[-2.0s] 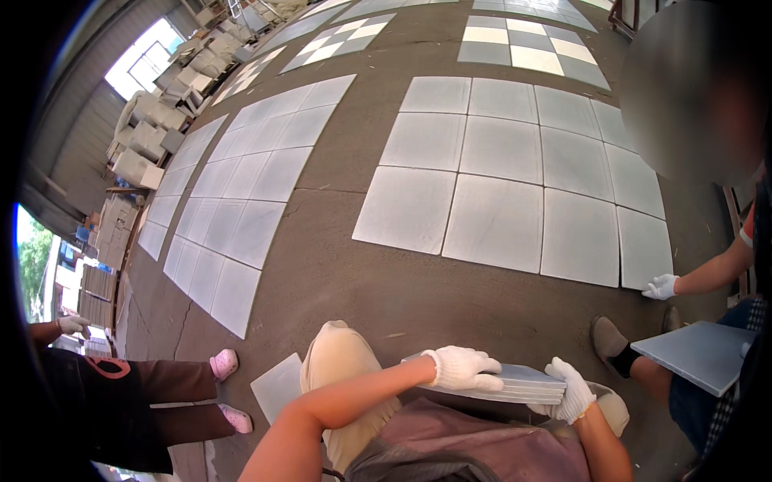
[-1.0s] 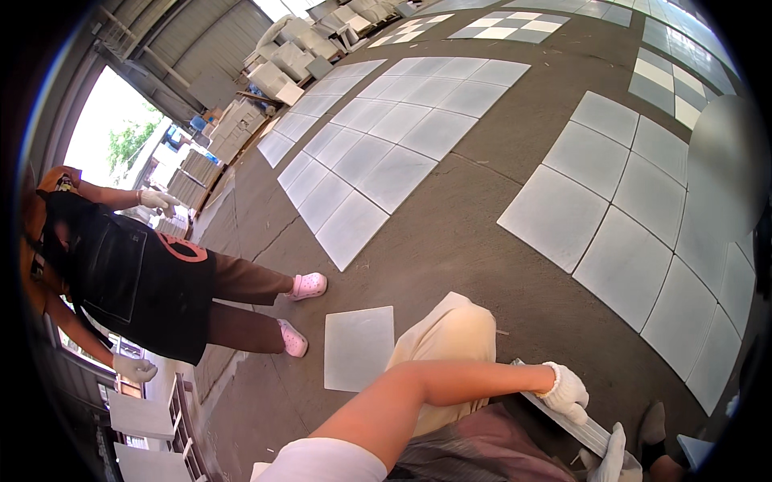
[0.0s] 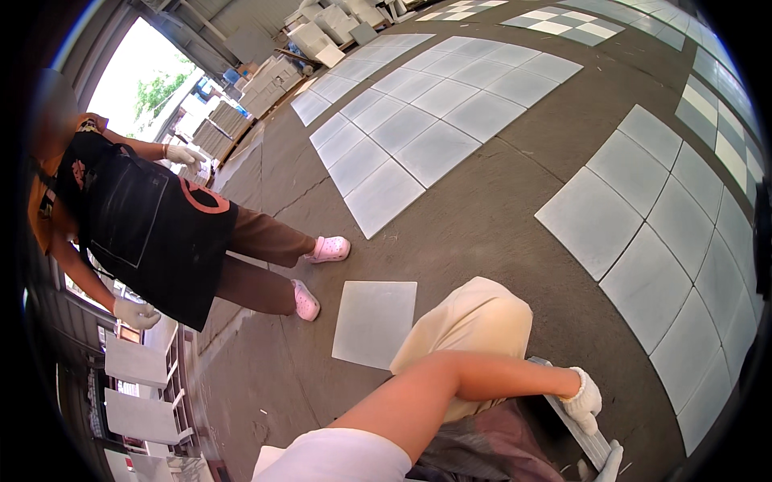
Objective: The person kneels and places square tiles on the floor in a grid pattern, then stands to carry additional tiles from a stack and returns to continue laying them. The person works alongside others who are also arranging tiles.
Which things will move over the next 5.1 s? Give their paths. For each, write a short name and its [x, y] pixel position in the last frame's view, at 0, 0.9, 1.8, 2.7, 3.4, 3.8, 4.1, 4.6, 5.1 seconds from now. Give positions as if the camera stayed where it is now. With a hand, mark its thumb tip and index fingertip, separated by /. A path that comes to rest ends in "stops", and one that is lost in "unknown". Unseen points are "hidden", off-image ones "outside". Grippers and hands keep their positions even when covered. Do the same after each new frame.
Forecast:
stack of gray square tiles: [584, 434] [568, 410] [568, 412] [568, 428] [554, 421] [548, 418] [549, 417] [547, 419] [544, 422]
gray square tile: hidden hidden hidden [590, 416] [596, 409] [602, 385] [593, 312] [552, 281] [536, 293]
left hand: [588, 434]/[582, 417] [314, 235]/[293, 218] [436, 247]/[431, 225] [575, 412]/[576, 400] [579, 400]/[582, 389] [583, 375]/[587, 362] [570, 302]/[576, 294] [513, 281]/[527, 280] [498, 322]/[516, 307]
right hand: [622, 440]/[614, 434] [621, 440]/[616, 433] [621, 439]/[612, 435] [601, 449]/[607, 442] [597, 452]/[596, 453] [587, 459]/[592, 456] [588, 460]/[593, 454] [586, 465]/[590, 458] [586, 471]/[590, 461]

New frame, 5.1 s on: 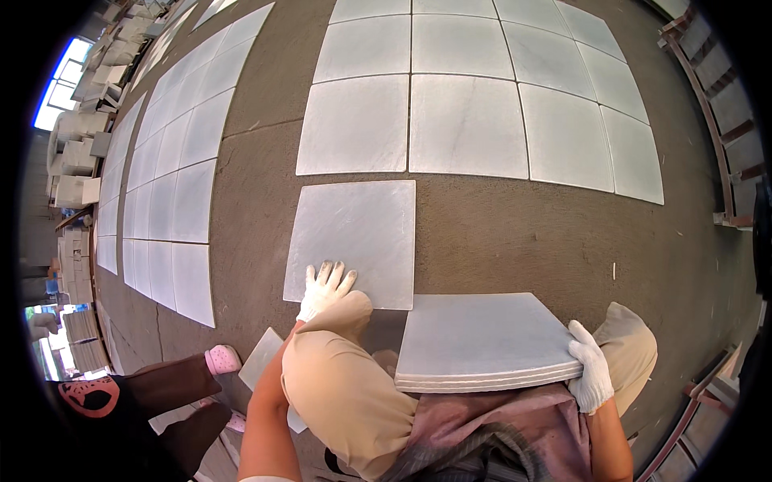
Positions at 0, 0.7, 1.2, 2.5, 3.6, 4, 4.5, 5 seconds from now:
left hand: [351, 298]/[351, 272] [337, 293]/[314, 290] [316, 325]/[320, 320] [324, 297]/[335, 289] [327, 289]/[337, 283] [323, 281]/[332, 274] stops

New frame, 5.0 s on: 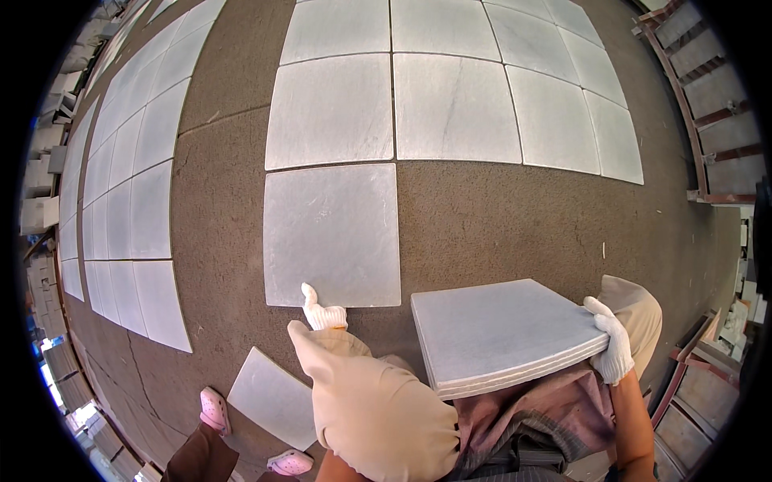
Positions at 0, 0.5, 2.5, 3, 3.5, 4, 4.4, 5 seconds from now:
stack of gray square tiles: [504, 337] [505, 337] [502, 346] [509, 353] [546, 327] [550, 326] [526, 347] [522, 351]
gray square tile: [332, 235] [335, 234] [475, 245] stops
gray square tile: hidden hidden [504, 333] [508, 341] [545, 311] [548, 305] [542, 298] [557, 245]
left hand: [303, 284]/[314, 275] [307, 281]/[318, 278] [430, 338]/[424, 346] [444, 354]/[429, 361] [518, 358]/[511, 329] [524, 337]/[512, 315] [518, 323]/[509, 302] [529, 267]/[526, 246]
right hand: [602, 318]/[590, 302] [601, 320]/[590, 304] [569, 331]/[555, 322] [577, 331]/[562, 324] [598, 309]/[586, 287] [599, 304]/[587, 285] [591, 330]/[579, 308] [579, 341]/[573, 320]

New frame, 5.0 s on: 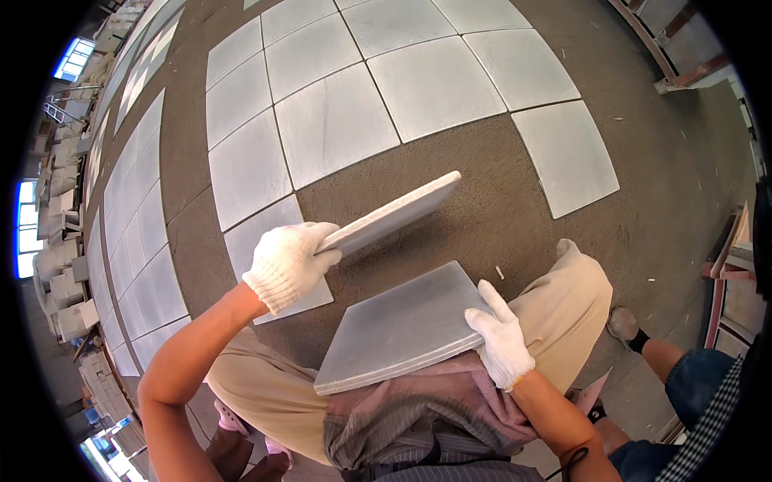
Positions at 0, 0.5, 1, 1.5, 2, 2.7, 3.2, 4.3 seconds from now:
stack of gray square tiles: [401, 330] [404, 330] [401, 330] [402, 330] [399, 330] [404, 331] [406, 333] [418, 344]
gray square tile: [376, 224] [356, 171] [348, 170] [345, 185] [352, 212] [351, 212] [359, 219] [371, 223]
left hand: [335, 255]/[336, 237] [319, 200]/[317, 186] [314, 196]/[312, 186] [317, 207]/[323, 195] [346, 260]/[355, 228] [349, 257]/[356, 230] [356, 270]/[359, 238] [372, 283]/[376, 251]
right hand: [470, 312]/[478, 287] [468, 313]/[476, 288] [469, 312]/[475, 289] [473, 315]/[481, 291] [480, 309]/[487, 290] [480, 318]/[471, 305] [476, 325]/[471, 310] [450, 382]/[452, 366]

